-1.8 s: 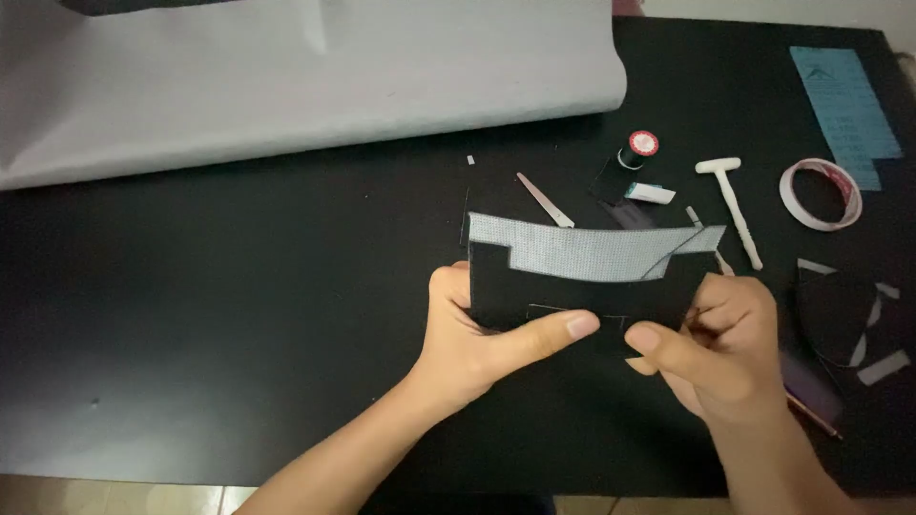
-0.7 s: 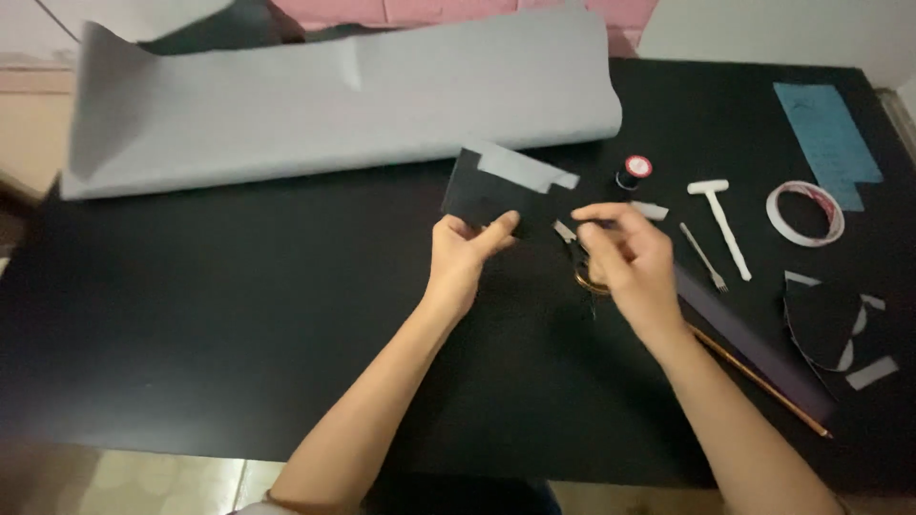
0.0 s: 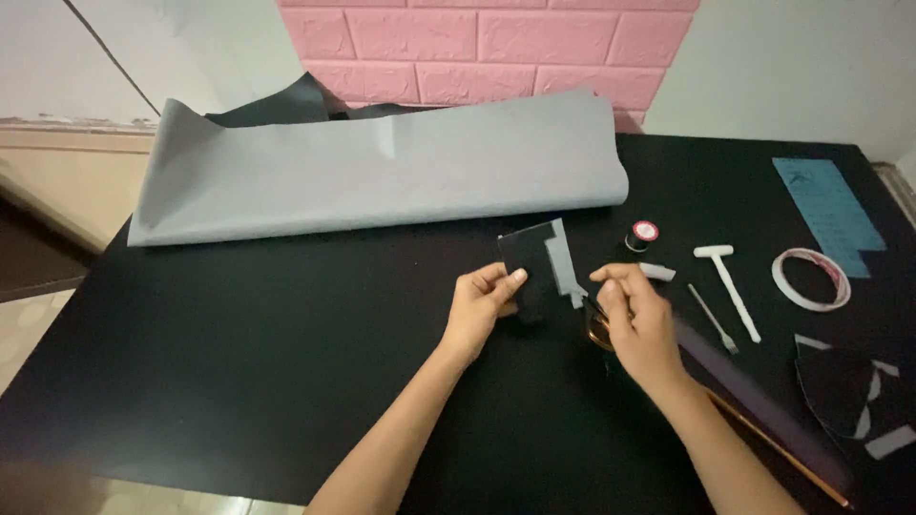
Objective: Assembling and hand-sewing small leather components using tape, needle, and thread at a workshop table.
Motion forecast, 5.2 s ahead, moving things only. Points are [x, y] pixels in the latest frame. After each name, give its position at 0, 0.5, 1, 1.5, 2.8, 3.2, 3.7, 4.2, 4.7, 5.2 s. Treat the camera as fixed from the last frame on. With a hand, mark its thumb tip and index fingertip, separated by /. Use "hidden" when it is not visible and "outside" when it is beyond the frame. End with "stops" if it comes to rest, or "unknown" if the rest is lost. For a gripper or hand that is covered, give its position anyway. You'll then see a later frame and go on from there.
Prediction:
black leather piece with gray backing: [541, 270] [542, 277] [543, 294] [552, 297] [561, 308] [563, 306] [565, 307] stops
left hand: [518, 281]/[522, 282] [521, 285]/[523, 284] [530, 280]/[543, 274] [525, 281]/[538, 263] [552, 295]/[553, 285] [552, 296]/[554, 287] [547, 303]/[549, 293] [551, 303]/[551, 295] [554, 300]/[554, 291] [553, 306]/[554, 298]
right hand: [612, 286]/[595, 279] [596, 289]/[579, 288] [588, 291]/[569, 285] [566, 301]/[556, 294] [568, 305]/[563, 295] [575, 305]/[568, 298] [579, 305]/[567, 300] [578, 304]/[568, 298] [575, 304]/[562, 299] [592, 306]/[574, 300]

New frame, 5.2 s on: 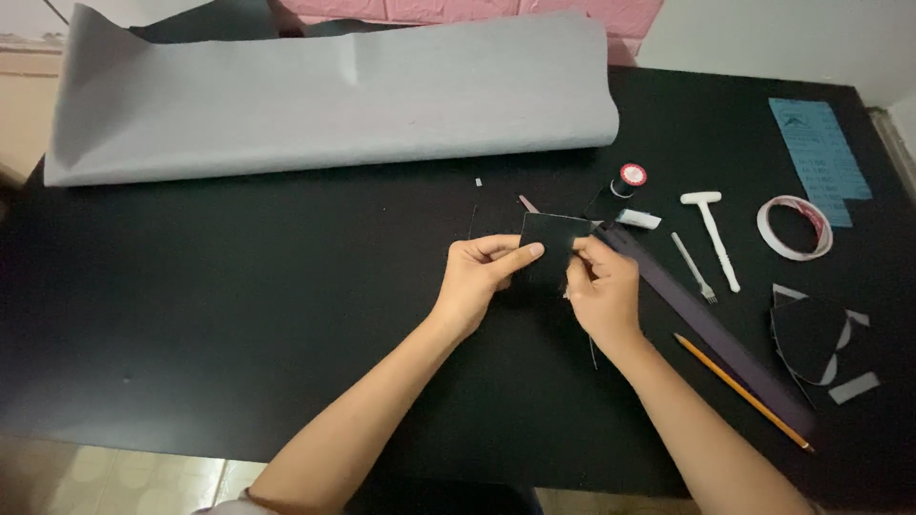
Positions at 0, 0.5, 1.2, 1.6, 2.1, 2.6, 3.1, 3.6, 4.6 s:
left hand: [534, 255]/[535, 246] [538, 255]/[538, 242] [543, 259]/[544, 247] [544, 261]/[543, 249] [546, 248]/[519, 224] [551, 255]/[547, 242] [556, 261]/[551, 245] [553, 260]/[551, 246] [536, 243]/[524, 211]
right hand: [574, 255]/[555, 248] [574, 256]/[557, 247] [588, 263]/[565, 258] [588, 265]/[566, 260] [579, 265]/[564, 260] [585, 263]/[570, 269] [585, 255]/[569, 255] [590, 265]/[576, 263] [551, 253]/[547, 250]

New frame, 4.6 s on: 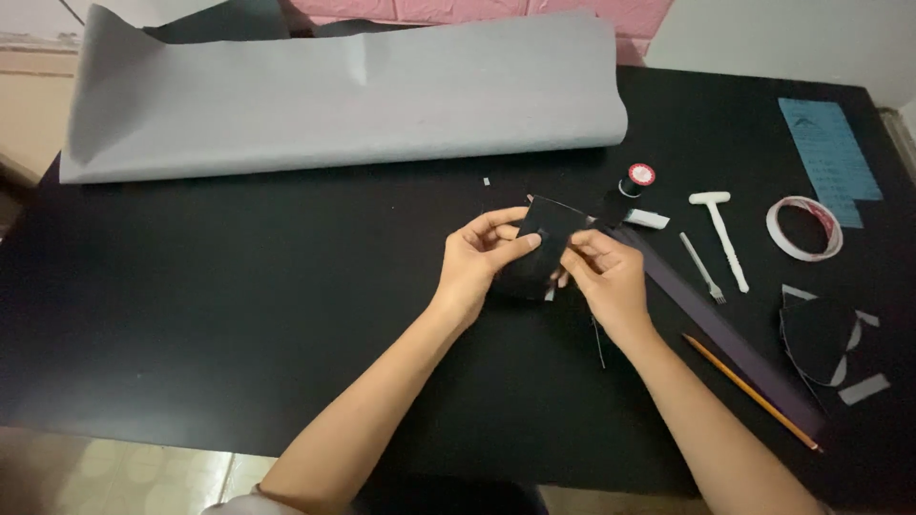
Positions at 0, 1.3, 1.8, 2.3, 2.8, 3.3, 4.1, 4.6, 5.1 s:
black leather piece with gray backing: [544, 249] [540, 251] [540, 286] [535, 281] [546, 268] [549, 276] [509, 268] [511, 255] [521, 252]
sewing needle with black thread: [560, 248] [529, 229] [555, 259] [552, 248] [561, 242] [575, 242] hidden hidden hidden
left hand: [543, 242]/[531, 210] [543, 241]/[536, 220] [543, 271]/[540, 227] [539, 263]/[536, 227] [548, 247]/[547, 224] [546, 256]/[558, 229] [502, 256]/[527, 230] [501, 241]/[514, 225] [517, 238]/[521, 220]
right hand: [557, 252]/[554, 249] [590, 223]/[585, 212] [555, 255]/[556, 253] [558, 242]/[557, 247] [572, 232]/[566, 244] [586, 229]/[582, 233] [811, 179]/[811, 180] [698, 191]/[708, 180] [616, 239]/[592, 256]

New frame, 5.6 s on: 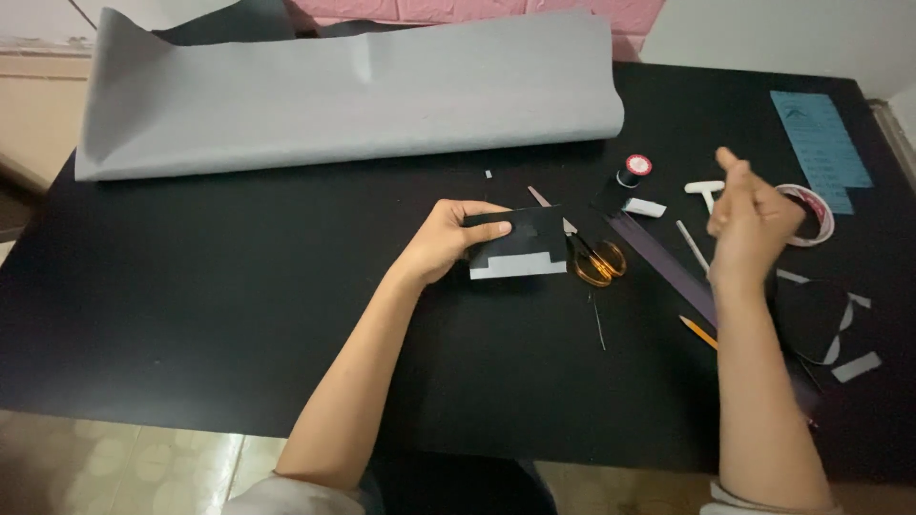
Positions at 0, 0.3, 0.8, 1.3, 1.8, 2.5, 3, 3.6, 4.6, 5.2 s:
black leather piece with gray backing: [520, 242] [520, 241] [509, 221] [499, 192] [543, 252] [550, 188] [500, 184] [530, 201] [538, 204] [539, 206]
sewing needle with black thread: hidden hidden hidden hidden hidden hidden hidden [588, 215] [560, 233] [561, 234]
left hand: [508, 227]/[519, 215] [509, 226]/[519, 215] [496, 210]/[502, 197] [481, 187]/[477, 173] [533, 226]/[521, 190] [532, 212]/[540, 208] [526, 212]/[503, 222] [537, 222]/[533, 222] [550, 232]/[548, 227] [551, 237]/[549, 231]
right hand: [737, 165]/[717, 165] [738, 167]/[730, 150] [803, 179]/[792, 220] unknown

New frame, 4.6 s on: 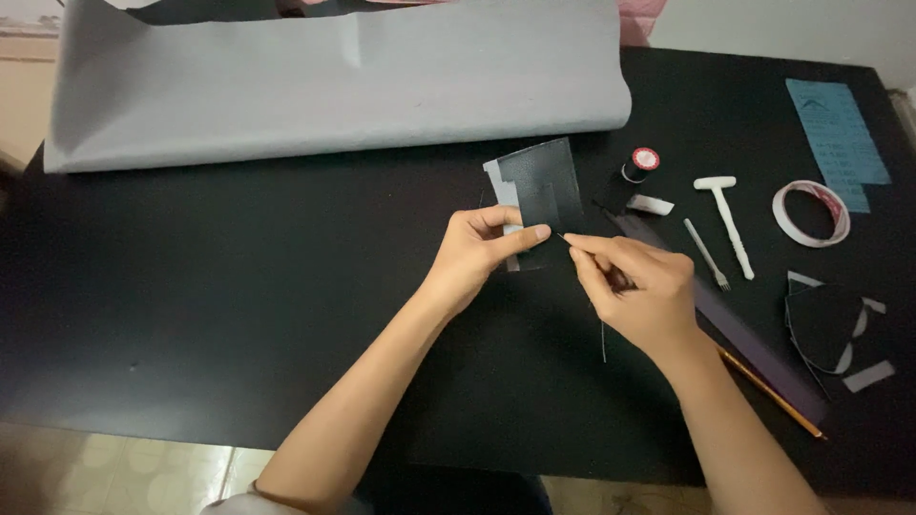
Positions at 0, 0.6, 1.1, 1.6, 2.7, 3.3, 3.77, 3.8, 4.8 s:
black leather piece with gray backing: [537, 202] [538, 204] [548, 215] [553, 220] [558, 210] [563, 219] [557, 200] [557, 202] [565, 212]
left hand: [549, 233]/[547, 227] [550, 239]/[548, 232] [555, 246]/[547, 238] [553, 248]/[555, 235] [552, 237]/[554, 223] [558, 242]/[558, 226] [528, 208]/[549, 222] [531, 212]/[551, 222] [561, 244]/[556, 241]

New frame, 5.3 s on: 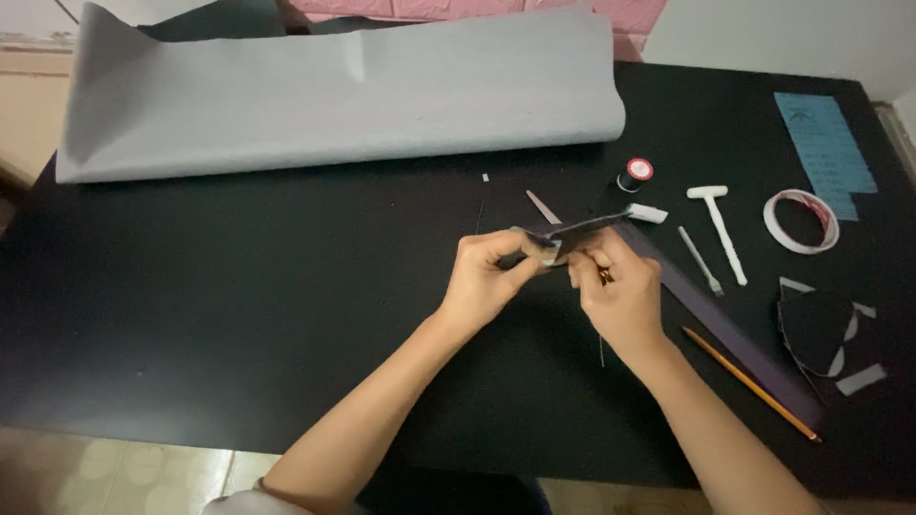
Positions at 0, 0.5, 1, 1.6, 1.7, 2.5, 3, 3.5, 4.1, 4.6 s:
black leather piece with gray backing: [572, 236] [582, 245] [580, 242] [581, 251] [581, 251] [565, 209] [572, 217] [553, 248] [549, 287] [580, 255]
sewing needle with black thread: hidden hidden hidden hidden hidden [556, 244] [556, 245] [541, 255] [523, 266] [566, 223]
left hand: [552, 257]/[553, 263] [555, 263]/[557, 268] [556, 262]/[554, 269] [559, 266]/[561, 270] [560, 266]/[563, 270] [539, 238]/[542, 224] [546, 248]/[558, 239] [521, 250]/[547, 257] [548, 247]/[538, 189] [536, 231]/[546, 243]
right hand: [574, 246]/[570, 261] [586, 247]/[577, 271] [589, 246]/[581, 269] [599, 244]/[587, 259] [596, 245]/[586, 259] [565, 250]/[573, 250] [565, 242]/[585, 246] [567, 255]/[560, 251] [563, 267]/[560, 257] [605, 241]/[605, 242]

